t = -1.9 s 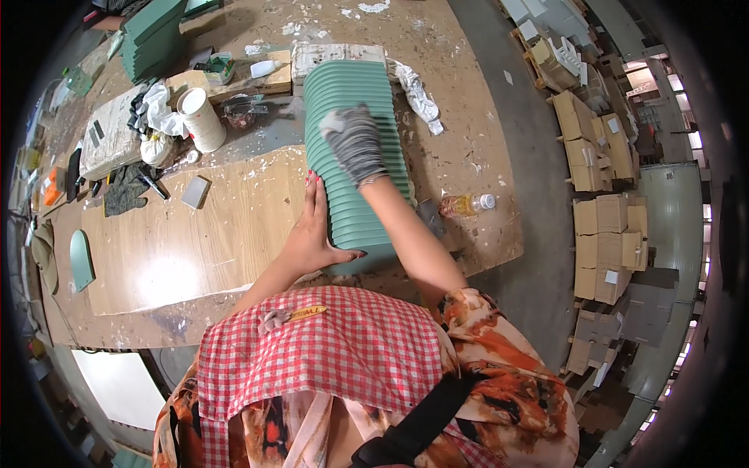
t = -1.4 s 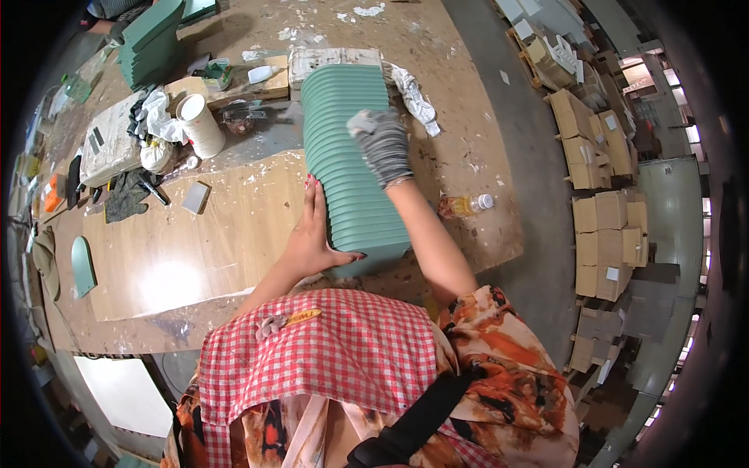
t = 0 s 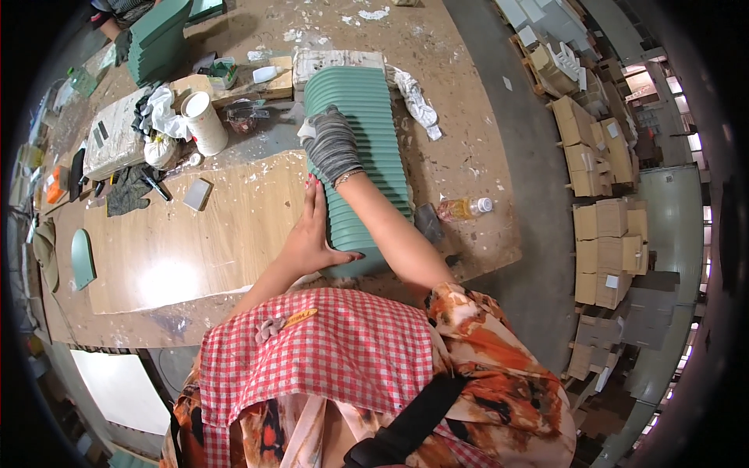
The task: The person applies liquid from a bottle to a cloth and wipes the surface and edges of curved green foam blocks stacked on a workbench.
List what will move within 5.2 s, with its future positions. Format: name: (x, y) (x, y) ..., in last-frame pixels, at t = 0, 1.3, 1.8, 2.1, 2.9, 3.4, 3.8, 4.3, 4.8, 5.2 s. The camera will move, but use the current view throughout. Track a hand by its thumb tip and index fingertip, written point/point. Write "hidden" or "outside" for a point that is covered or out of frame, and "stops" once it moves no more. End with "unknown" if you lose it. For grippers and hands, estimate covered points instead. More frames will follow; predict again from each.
small square green-coated applicator pad: (307, 130) (373, 116) (408, 121) (399, 122) (427, 135) (351, 114) (325, 115) (413, 121) (405, 109) (346, 107)
right hand: (306, 135)/(308, 129) (367, 121)/(380, 111) (400, 123)/(406, 123) (391, 123)/(401, 117) (427, 127)/(427, 127) (349, 117)/(359, 105) (325, 120)/(330, 112) (409, 117)/(414, 114) (403, 111)/(404, 107) (343, 112)/(354, 101)

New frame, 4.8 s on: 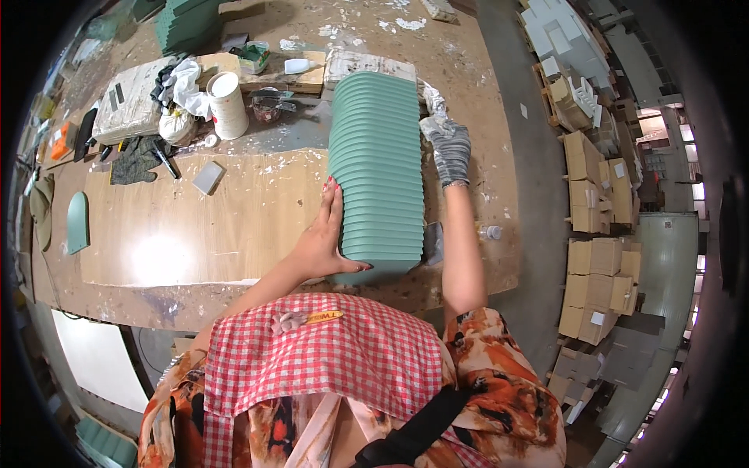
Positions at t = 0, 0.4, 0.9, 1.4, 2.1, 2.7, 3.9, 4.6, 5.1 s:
small square green-coated applicator pad: (427, 124) (372, 113) (383, 118) (415, 121) (348, 111) (385, 106) (422, 115) (341, 116) (417, 109)
left hand: (364, 267)/(337, 185) (368, 270)/(342, 188) (365, 270)/(339, 186) (368, 268)/(343, 186) (364, 264)/(336, 187) (372, 265)/(345, 186) (361, 273)/(323, 212) (364, 272)/(333, 218) (369, 271)/(338, 218)
right hand: (425, 125)/(427, 122) (367, 117)/(380, 108) (380, 125)/(386, 113) (407, 122)/(415, 118) (345, 117)/(351, 109) (384, 109)/(393, 103) (417, 114)/(425, 105) (345, 122)/(346, 112) (407, 110)/(418, 102)

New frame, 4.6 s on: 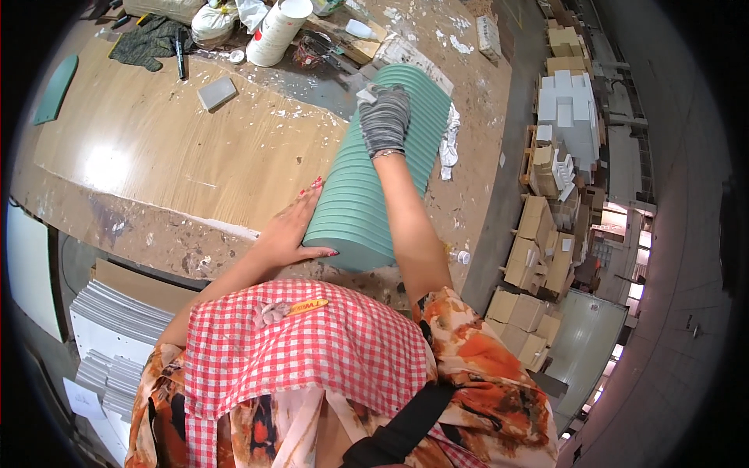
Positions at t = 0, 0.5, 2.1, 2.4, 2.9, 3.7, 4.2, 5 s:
small square green-coated applicator pad: (365, 95) (436, 122) (436, 120) (376, 88) (441, 127) (452, 158) (393, 189) (289, 154)
left hand: (330, 254)/(317, 189) (336, 255)/(321, 191) (390, 150)/(359, 98) (387, 152)/(364, 99) (395, 153)/(361, 97) (379, 139)/(349, 89) (303, 195)/(318, 168) (288, 180)/(289, 138)
right hand: (367, 102)/(372, 93) (429, 119)/(439, 116) (432, 118)/(442, 118) (379, 90)/(390, 84) (435, 123)/(443, 124) (455, 158)/(453, 154) (401, 201)/(392, 190) (319, 167)/(306, 156)

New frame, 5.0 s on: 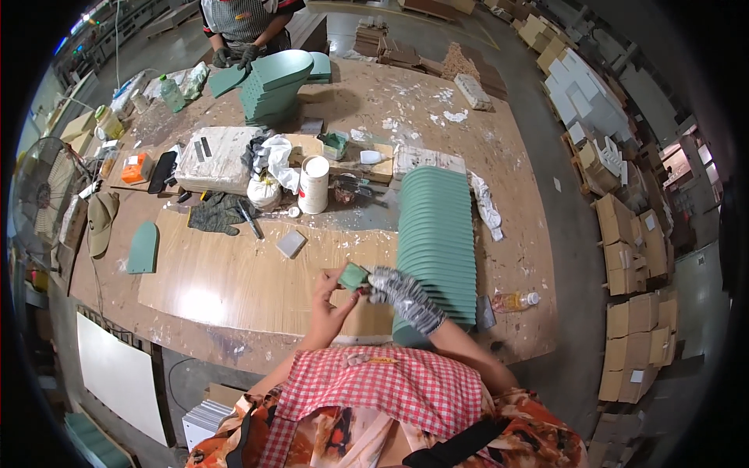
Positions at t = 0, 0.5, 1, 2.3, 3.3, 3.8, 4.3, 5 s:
small square green-coated applicator pad: (353, 276) (310, 247) (310, 249) (325, 140) (333, 140) (332, 147) (330, 158) (344, 204)
green-tipped metal putty blade: (324, 138) (324, 138) hidden (343, 138) (355, 133) (351, 139) (350, 153) (378, 190)
left hand: (359, 295)/(349, 265) (313, 263)/(304, 234) (312, 263)/(304, 242) (321, 149)/(314, 142) (330, 151)/(320, 147) (329, 161)/(320, 154) (329, 171)/(318, 165) (337, 220)/(330, 210)
right hand: (378, 278)/(368, 273) (330, 149)/(333, 134) (325, 138)/(329, 138) (361, 144)/(355, 143) (372, 147)/(369, 148) (370, 153)/(368, 155) (375, 169)/(374, 169) (398, 207)/(395, 205)

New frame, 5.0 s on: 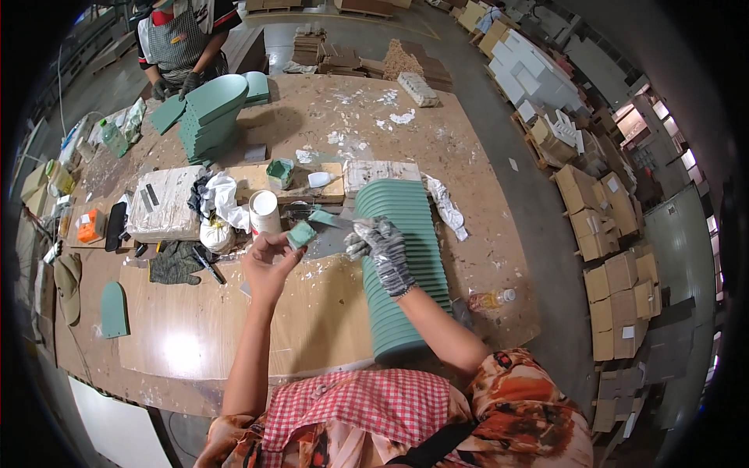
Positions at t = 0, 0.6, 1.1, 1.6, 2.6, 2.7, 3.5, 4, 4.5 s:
small square green-coated applicator pad: (301, 234) (318, 265) (318, 273) (313, 277) (301, 275) (303, 275) (283, 274) (283, 277) (309, 281)
green-tipped metal putty blade: (332, 220) (343, 265) (339, 253) (334, 261) (334, 280) (328, 278) (315, 216) (290, 166) hidden
left hand: (296, 252)/(288, 242) (317, 281)/(306, 267) (315, 291)/(308, 271) (305, 294)/(301, 273) (296, 289)/(288, 271) (299, 290)/(290, 273) (284, 287)/(276, 280) (282, 290)/(272, 281) (306, 297)/(299, 287)
right hand: (354, 228)/(352, 225) (367, 272)/(364, 267) (362, 262)/(358, 261) (363, 265)/(361, 265) (362, 282)/(358, 281) (355, 280)/(349, 281) (335, 220)/(335, 220) (293, 163)/(296, 155) (318, 303)/(311, 296)

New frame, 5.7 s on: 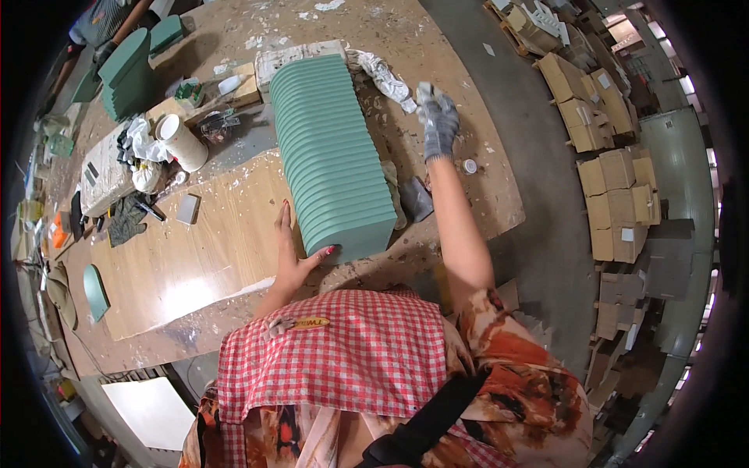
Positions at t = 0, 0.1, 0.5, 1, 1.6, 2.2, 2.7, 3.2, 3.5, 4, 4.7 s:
small square green-coated applicator pad: (424, 91) (420, 79) (404, 93) (373, 84) (368, 111) (323, 114) (341, 95) (319, 100) (295, 109) (341, 97) (324, 98)
right hand: (423, 93)/(425, 86) (418, 77)/(421, 72) (405, 87)/(415, 90) (383, 84)/(372, 83) (363, 114)/(368, 101) (317, 125)/(324, 108) (338, 103)/(348, 89) (314, 107)/(324, 96) (296, 119)/(300, 104) (339, 104)/(346, 93) (320, 108)/(325, 93)

